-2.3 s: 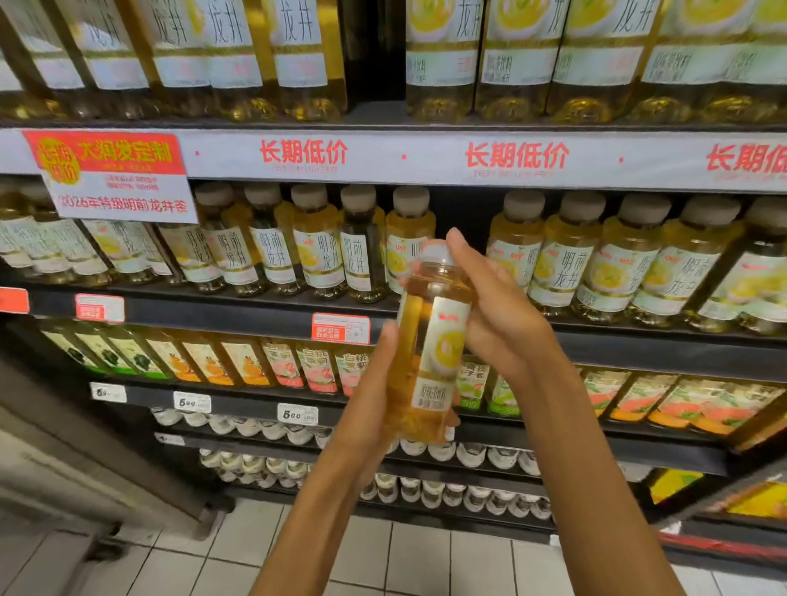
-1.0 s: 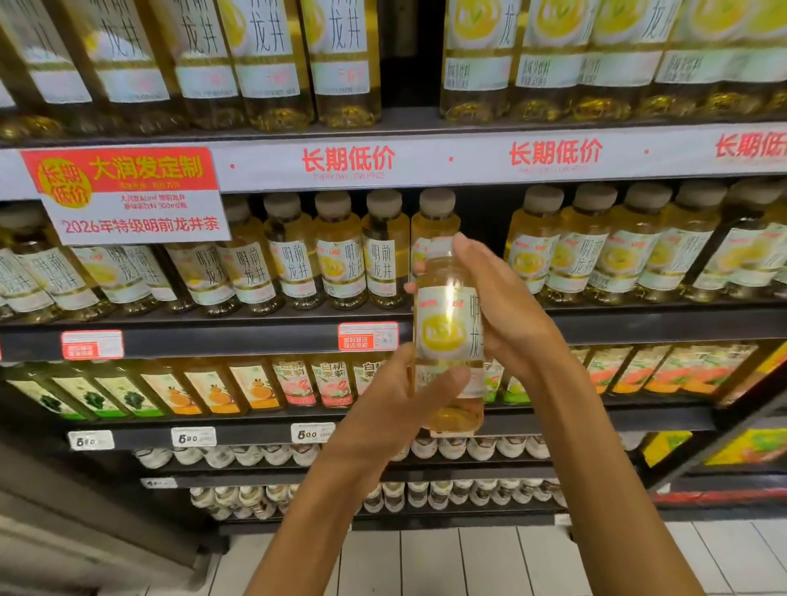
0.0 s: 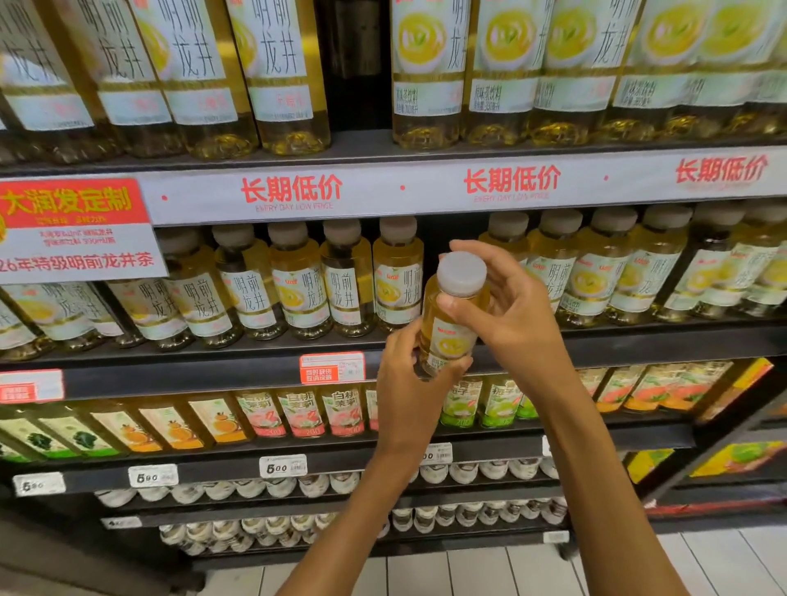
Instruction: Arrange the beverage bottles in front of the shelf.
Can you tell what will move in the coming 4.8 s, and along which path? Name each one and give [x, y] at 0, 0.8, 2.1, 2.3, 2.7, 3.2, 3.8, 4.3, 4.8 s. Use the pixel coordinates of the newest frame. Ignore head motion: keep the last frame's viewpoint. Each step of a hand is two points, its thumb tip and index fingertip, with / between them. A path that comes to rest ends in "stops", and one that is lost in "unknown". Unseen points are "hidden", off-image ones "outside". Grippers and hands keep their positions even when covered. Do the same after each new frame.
small yellow tea bottle with white cap: [453, 313] [456, 275] [449, 257] stops
small yellow tea bottle with white cap: [397, 273] [397, 273] [397, 293] [412, 310] [431, 373] [407, 392] [432, 407] [430, 407] [422, 411]
left hand: [469, 356]/[436, 316] [468, 339]/[429, 309] [411, 360]/[368, 315] [415, 357]/[373, 307] [427, 398]/[442, 395] [360, 365]/[444, 405] [391, 382]/[471, 416] [397, 385]/[481, 430] [405, 393]/[469, 436]
right hand: [438, 299]/[451, 245] [446, 288]/[473, 239] [374, 279]/[388, 242] [404, 275]/[413, 241] [456, 260]/[423, 250] [446, 267]/[393, 271] [460, 282]/[412, 282] [441, 288]/[409, 300] [421, 308]/[397, 330]

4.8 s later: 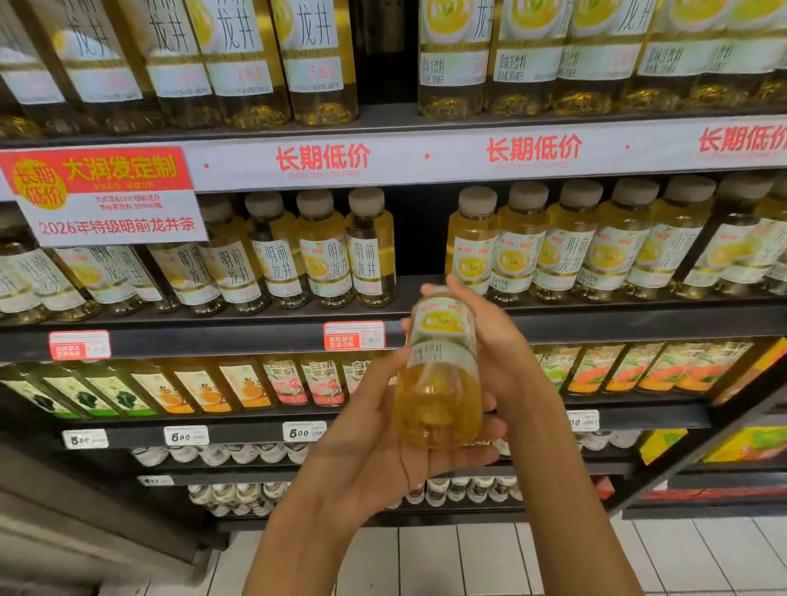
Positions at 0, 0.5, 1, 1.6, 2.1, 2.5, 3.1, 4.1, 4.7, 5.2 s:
small yellow tea bottle with white cap: [440, 369] [437, 314] [464, 305] [463, 339] [454, 341] [445, 337] [421, 274] [421, 246] [415, 219] [415, 219]
small yellow tea bottle with white cap: [370, 247] [370, 247] [370, 247] [370, 247] [370, 247] [370, 247] [370, 247] [370, 247] [365, 250] [374, 265]
left hand: [427, 344]/[485, 387] [463, 380]/[436, 313] [466, 375]/[454, 305] [421, 337]/[474, 352] [431, 333]/[478, 346] [436, 342]/[480, 347] [437, 320]/[411, 284] [424, 307]/[402, 277] [370, 323]/[359, 290] [383, 328]/[340, 284]
right hand: [440, 276]/[417, 296] [432, 313]/[426, 252] [439, 353]/[434, 247] [502, 225]/[453, 232] [483, 223]/[443, 239] [458, 236]/[434, 223] [416, 242]/[418, 222] [423, 242]/[439, 213] [347, 229]/[367, 223] [359, 250]/[375, 214]

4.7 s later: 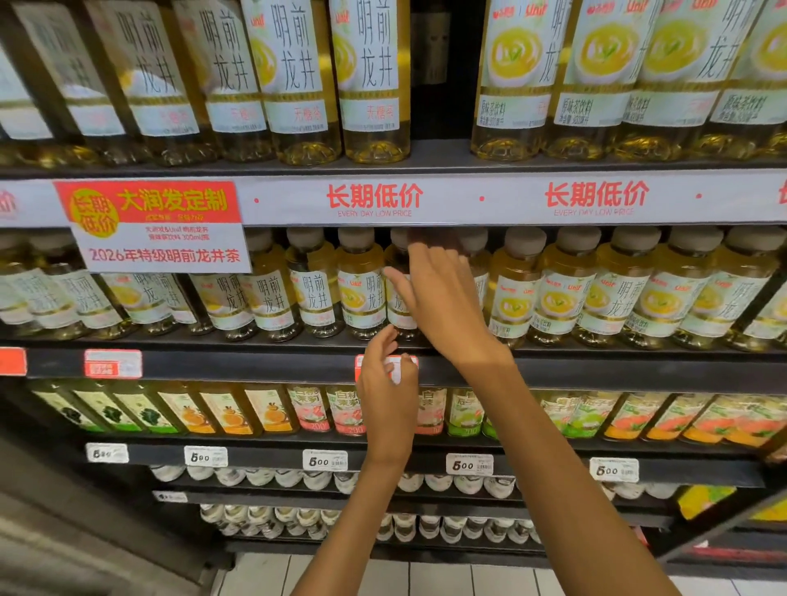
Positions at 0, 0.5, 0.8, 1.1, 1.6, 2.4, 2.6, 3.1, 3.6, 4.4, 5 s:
small yellow tea bottle with white cap: [403, 285] [414, 304] [421, 334] [407, 389] [398, 399] [438, 385] [456, 397] [423, 390] [395, 395] [383, 351] [383, 343]
left hand: [404, 359]/[393, 324] [417, 365]/[374, 317] [428, 386]/[418, 343] [370, 393]/[427, 402] [366, 375]/[440, 416] [411, 372]/[463, 386] [414, 371]/[493, 410] [388, 365]/[480, 408] [360, 371]/[454, 422] [411, 425]/[382, 339] [403, 397]/[375, 318]
right hand: [387, 264]/[407, 257] [400, 288]/[418, 251] [428, 259]/[437, 239] [452, 272]/[401, 274] [428, 275]/[384, 286] [451, 269]/[426, 275] [469, 276]/[430, 277] [438, 267]/[406, 274] [407, 292]/[372, 309] [371, 333]/[382, 266] [363, 360]/[378, 274]

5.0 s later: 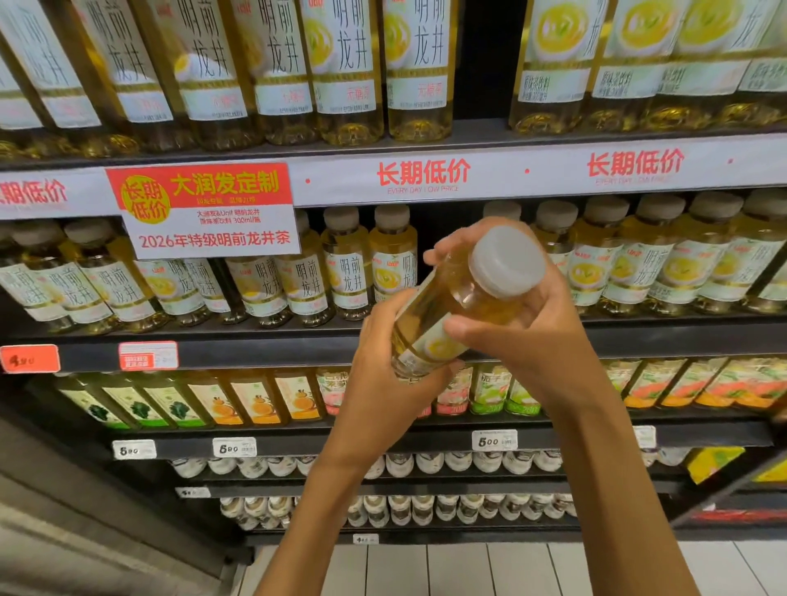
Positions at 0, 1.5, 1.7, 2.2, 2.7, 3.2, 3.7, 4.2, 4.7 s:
small yellow tea bottle with white cap: [457, 305] [446, 274] [444, 272] [444, 264] [446, 248] stops
small yellow tea bottle with white cap: [393, 256] [393, 256] [393, 256] [393, 256] [389, 264] [395, 282] [395, 354] [381, 388] [387, 376]
left hand: [462, 362]/[428, 290] [454, 318]/[417, 301] [455, 317]/[415, 301] [446, 328]/[427, 299] [394, 329]/[383, 300] [405, 333]/[373, 292] [362, 350]/[407, 363] [340, 363]/[407, 385] [353, 351]/[421, 386]
right hand: [445, 320]/[450, 240] [426, 267]/[467, 222] [437, 267]/[467, 227] [447, 254]/[459, 237] [369, 243]/[401, 253] [380, 268]/[396, 231] [409, 244]/[380, 243] [391, 275]/[364, 274] [401, 261]/[372, 270]

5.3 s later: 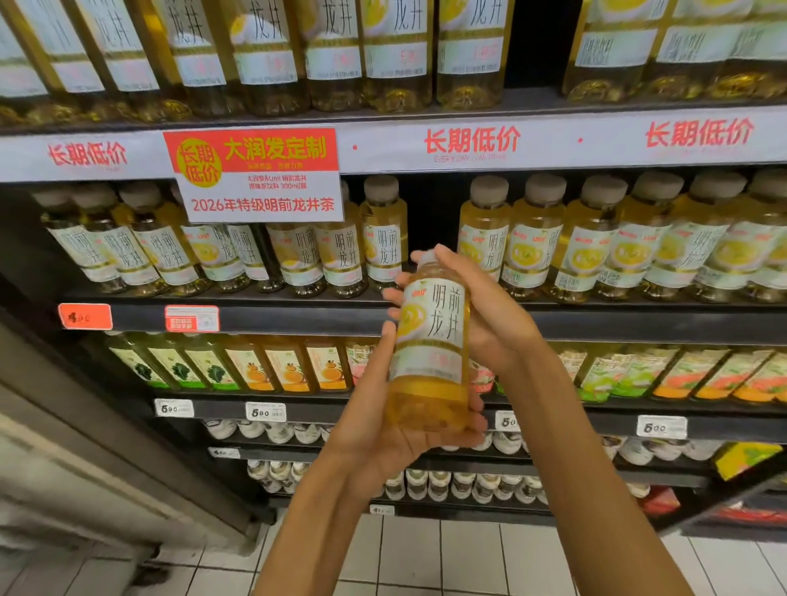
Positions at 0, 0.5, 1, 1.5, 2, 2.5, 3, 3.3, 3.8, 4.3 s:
small yellow tea bottle with white cap: [432, 344] [463, 357] [433, 318] [395, 346] [362, 353] [358, 352] [356, 349] [346, 343] [354, 349] [371, 300]
left hand: [399, 322]/[481, 369] [438, 338]/[518, 398] [456, 381]/[433, 337] [433, 423]/[437, 358] [363, 341]/[419, 353] [372, 336]/[431, 358] [375, 329]/[437, 365] [375, 328]/[432, 357] [388, 341]/[446, 378] [436, 344]/[431, 307]
right hand: [431, 250]/[406, 260] [438, 280]/[418, 304] [398, 336]/[402, 262] [390, 337]/[374, 278] [416, 252]/[406, 264] [412, 262]/[398, 261] [417, 261]/[399, 263] [411, 266]/[398, 260] [421, 269]/[400, 289] [403, 286]/[427, 222]

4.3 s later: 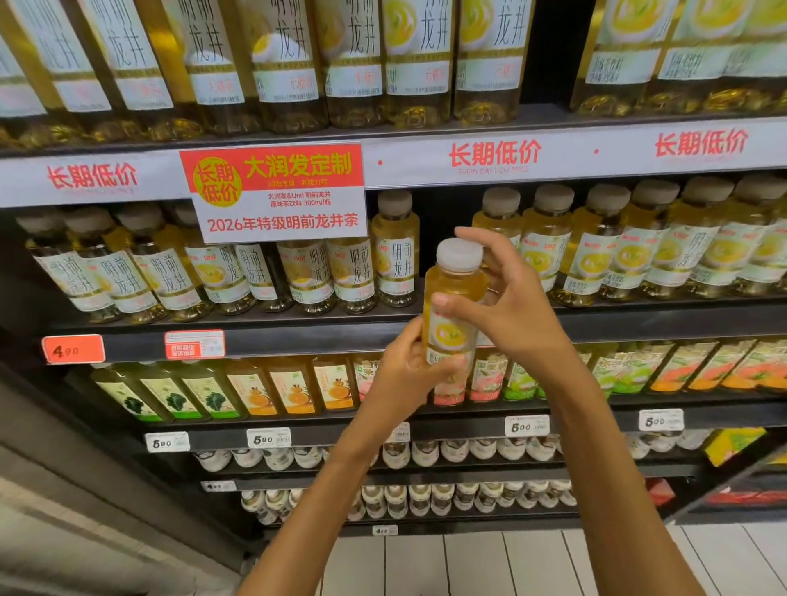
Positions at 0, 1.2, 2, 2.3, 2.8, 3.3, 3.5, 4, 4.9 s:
small yellow tea bottle with white cap: [453, 313] [448, 233] [423, 224] stops
small yellow tea bottle with white cap: [395, 248] [395, 248] [395, 252] [407, 262] [427, 286] [426, 333] [416, 348] [403, 371] [418, 380]
left hand: [464, 354]/[455, 317] [451, 312]/[430, 286] [378, 322]/[382, 297] [398, 313]/[374, 279] [411, 313]/[414, 292] [384, 327]/[416, 351] [376, 329]/[435, 353] [364, 348]/[424, 373] [376, 365]/[455, 423]
right hand: [434, 298]/[453, 234] [452, 257]/[470, 231] [381, 230]/[402, 237] [404, 249]/[417, 227] [437, 233]/[449, 214] [464, 245]/[419, 257] [431, 250]/[410, 256] [433, 259]/[400, 275] [430, 297]/[400, 318]

